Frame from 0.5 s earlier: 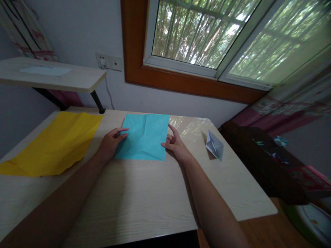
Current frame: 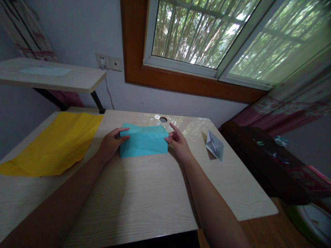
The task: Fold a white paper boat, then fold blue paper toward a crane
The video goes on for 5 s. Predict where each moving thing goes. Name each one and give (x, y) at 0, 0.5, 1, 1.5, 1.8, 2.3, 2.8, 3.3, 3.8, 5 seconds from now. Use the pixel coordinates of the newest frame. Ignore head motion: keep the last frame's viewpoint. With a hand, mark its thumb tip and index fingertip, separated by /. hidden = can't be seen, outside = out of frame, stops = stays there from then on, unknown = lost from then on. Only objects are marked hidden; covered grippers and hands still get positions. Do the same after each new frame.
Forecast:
blue origami paper: (145, 140) (144, 143) (146, 149) (146, 152) (146, 151) (146, 150) (144, 150) (143, 147) (145, 149) (138, 131)
left hand: (130, 136)/(128, 129) (131, 137)/(132, 137) (140, 145)/(140, 146) (141, 148)/(144, 148) (139, 146)/(141, 146) (136, 141)/(136, 142) (130, 137)/(131, 137) (126, 133)/(127, 134) (128, 134)/(128, 136) (120, 130)/(120, 131)
right hand: (166, 139)/(169, 124) (161, 140)/(161, 134) (150, 148)/(148, 144) (149, 149)/(147, 149) (152, 148)/(149, 148) (155, 146)/(153, 146) (153, 148)/(152, 142) (156, 145)/(156, 137) (155, 145)/(154, 144) (160, 141)/(162, 130)

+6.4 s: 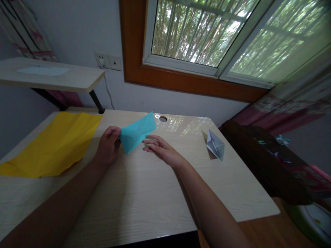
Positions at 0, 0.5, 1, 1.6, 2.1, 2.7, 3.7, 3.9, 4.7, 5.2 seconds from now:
blue origami paper: (137, 132) (140, 134) (149, 143) (152, 149) (145, 143) (146, 141) (144, 149) (144, 150) (145, 150) (146, 159)
left hand: (120, 130)/(119, 133) (125, 134)/(124, 137) (131, 140)/(133, 144) (137, 143)/(143, 137) (133, 140)/(124, 122) (133, 140)/(132, 133) (139, 155)/(141, 142) (140, 158)/(142, 143) (140, 157)/(141, 142) (139, 165)/(145, 150)
right hand: (151, 146)/(148, 137) (154, 144)/(151, 135) (157, 143)/(158, 138) (163, 151)/(165, 154) (162, 139)/(162, 138) (165, 135)/(165, 131) (150, 157)/(149, 140) (148, 158)/(148, 138) (152, 151)/(154, 136) (155, 146)/(155, 138)

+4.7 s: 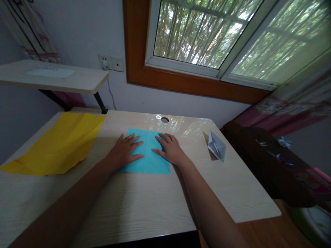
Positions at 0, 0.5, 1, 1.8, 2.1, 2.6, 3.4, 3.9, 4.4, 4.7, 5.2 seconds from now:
blue origami paper: (147, 151) (148, 160) (147, 156) (149, 139) (146, 142) (147, 141) (145, 147) (144, 150) (144, 149) stops
left hand: (142, 157)/(143, 143) (141, 165)/(147, 150) (137, 146)/(139, 135) (130, 135)/(122, 123) (125, 132)/(123, 125) (135, 140)/(132, 132) (133, 138)/(133, 138) (134, 138)/(134, 138) (135, 137)/(134, 137) (136, 138)/(135, 138) (140, 144)/(142, 142)
right hand: (154, 151)/(156, 137) (157, 146)/(157, 139) (163, 143)/(163, 134) (172, 135)/(174, 129) (167, 138)/(170, 128) (164, 141)/(165, 132) (157, 149)/(157, 138) (153, 151)/(152, 137) (153, 150)/(152, 136) (153, 149)/(150, 139) (155, 147)/(151, 145)

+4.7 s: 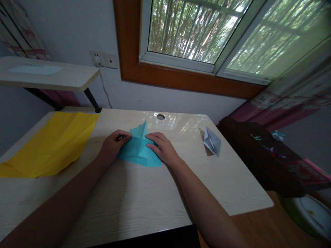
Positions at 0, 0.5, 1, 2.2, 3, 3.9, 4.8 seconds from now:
blue origami paper: (140, 147) (141, 147) (144, 148) (144, 146) (141, 137) (140, 135) (138, 133)
left hand: (130, 136)/(130, 136) (135, 142)/(136, 140) (137, 147)/(141, 140) (135, 150)/(142, 148) (129, 138)/(133, 134) (125, 136)/(130, 132) (128, 140)/(132, 135)
right hand: (148, 146)/(145, 136) (149, 144)/(146, 142) (147, 145)/(144, 144) (151, 142)/(149, 137) (145, 146)/(144, 145) (153, 142)/(153, 146) (143, 148)/(143, 136)

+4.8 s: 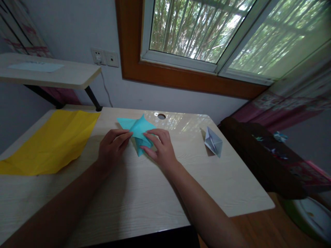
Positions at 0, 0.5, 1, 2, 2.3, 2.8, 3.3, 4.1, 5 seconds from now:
blue origami paper: (139, 132) (138, 129) (136, 130) (140, 135) (140, 136) (140, 144) (139, 137) (143, 139) (144, 145)
left hand: (128, 139)/(133, 134) (129, 141)/(134, 136) (133, 146)/(141, 142) (138, 145)/(137, 141) (136, 145)/(138, 144) (132, 143)/(131, 140) (132, 137)/(123, 129) (135, 143)/(137, 139) (136, 142)/(138, 131)
right hand: (143, 147)/(144, 135) (148, 144)/(143, 139) (144, 147)/(141, 141) (147, 146)/(141, 143) (146, 147)/(142, 142) (144, 150)/(145, 141) (147, 145)/(147, 141) (152, 142)/(150, 138) (150, 141)/(152, 133)

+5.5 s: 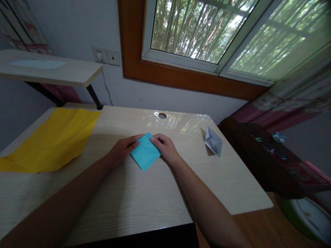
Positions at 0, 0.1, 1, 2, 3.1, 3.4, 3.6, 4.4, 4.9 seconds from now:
blue origami paper: (146, 152) (146, 152) (148, 146) (147, 142) (142, 150) (142, 149) (142, 149) (146, 149) (146, 152)
left hand: (140, 144)/(145, 136) (140, 145)/(145, 136) (142, 148)/(145, 144) (140, 142)/(141, 143) (138, 140)/(139, 136) (135, 136)/(138, 136) (133, 135)/(138, 134) (137, 138)/(137, 137) (139, 141)/(140, 140)
right hand: (151, 140)/(150, 141) (152, 139)/(151, 143) (156, 134)/(155, 139) (153, 138)/(156, 139) (150, 142)/(148, 138) (151, 139)/(150, 136) (152, 139)/(151, 134) (156, 135)/(155, 133) (154, 137)/(154, 133)

